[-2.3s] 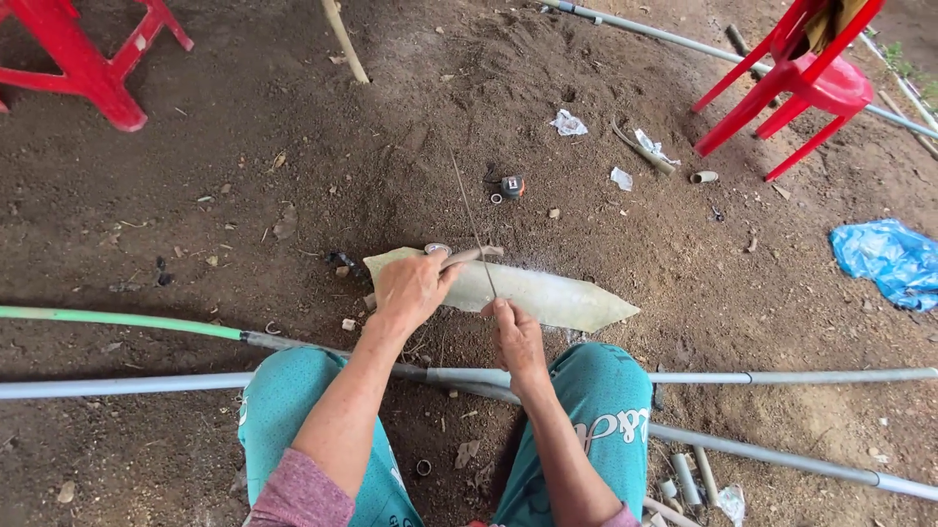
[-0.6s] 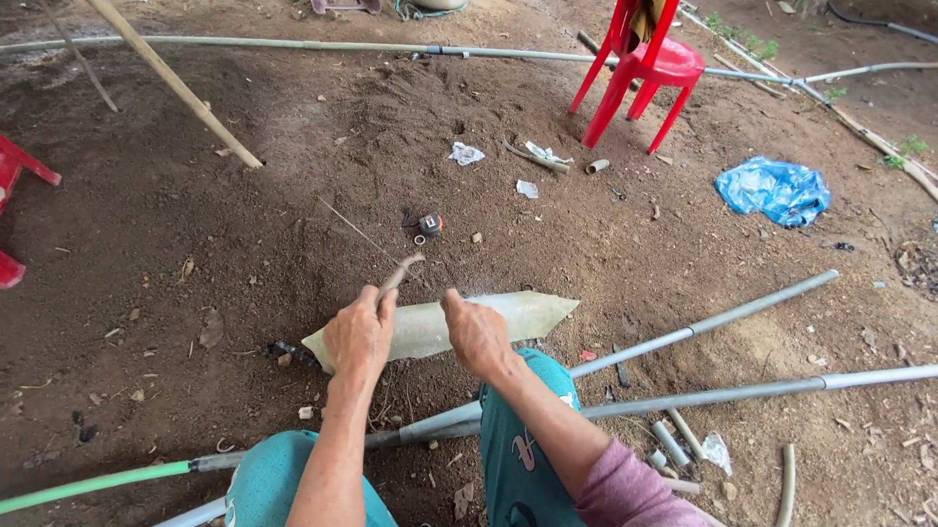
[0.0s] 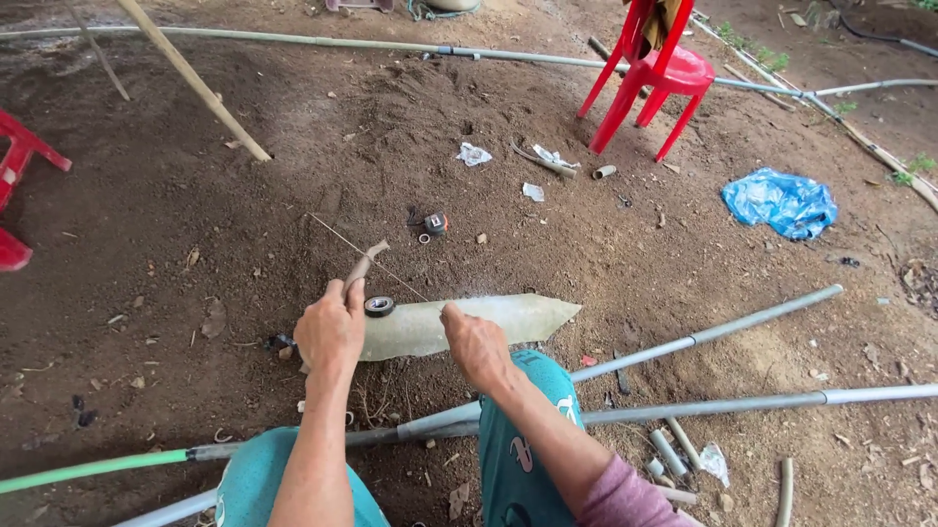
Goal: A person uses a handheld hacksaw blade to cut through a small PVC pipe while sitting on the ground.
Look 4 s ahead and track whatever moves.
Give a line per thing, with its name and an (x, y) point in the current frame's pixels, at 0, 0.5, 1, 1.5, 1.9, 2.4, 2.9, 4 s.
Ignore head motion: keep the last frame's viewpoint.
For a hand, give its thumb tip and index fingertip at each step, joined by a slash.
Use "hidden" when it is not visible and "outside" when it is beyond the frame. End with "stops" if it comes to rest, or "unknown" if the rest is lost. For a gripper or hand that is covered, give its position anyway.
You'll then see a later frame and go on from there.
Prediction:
short grey-brown PVC pipe piece: (358, 272) (378, 281) (381, 289) (376, 283) (363, 282) (375, 288) (377, 286) (366, 283)
left hand: (359, 282)/(352, 306) (380, 284)/(375, 309) (381, 296)/(375, 315) (379, 289)/(374, 313) (362, 292)/(360, 312) (379, 300)/(368, 318) (375, 295)/(369, 312) (364, 291)/(360, 309)

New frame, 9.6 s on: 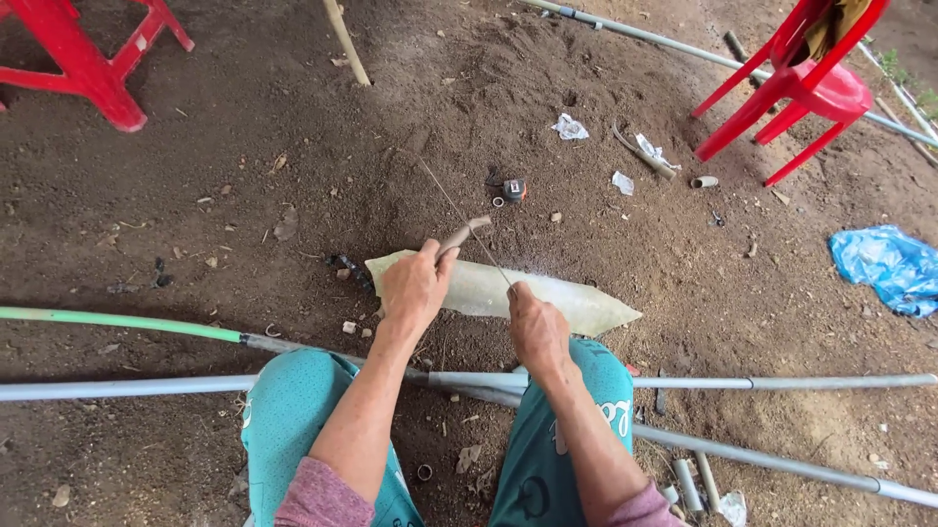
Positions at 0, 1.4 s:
short grey-brown PVC pipe piece: (454, 240) (470, 263)
thin hacksaw blade: (469, 225) (488, 251)
left hand: (450, 251)/(439, 267) (466, 268)/(455, 281)

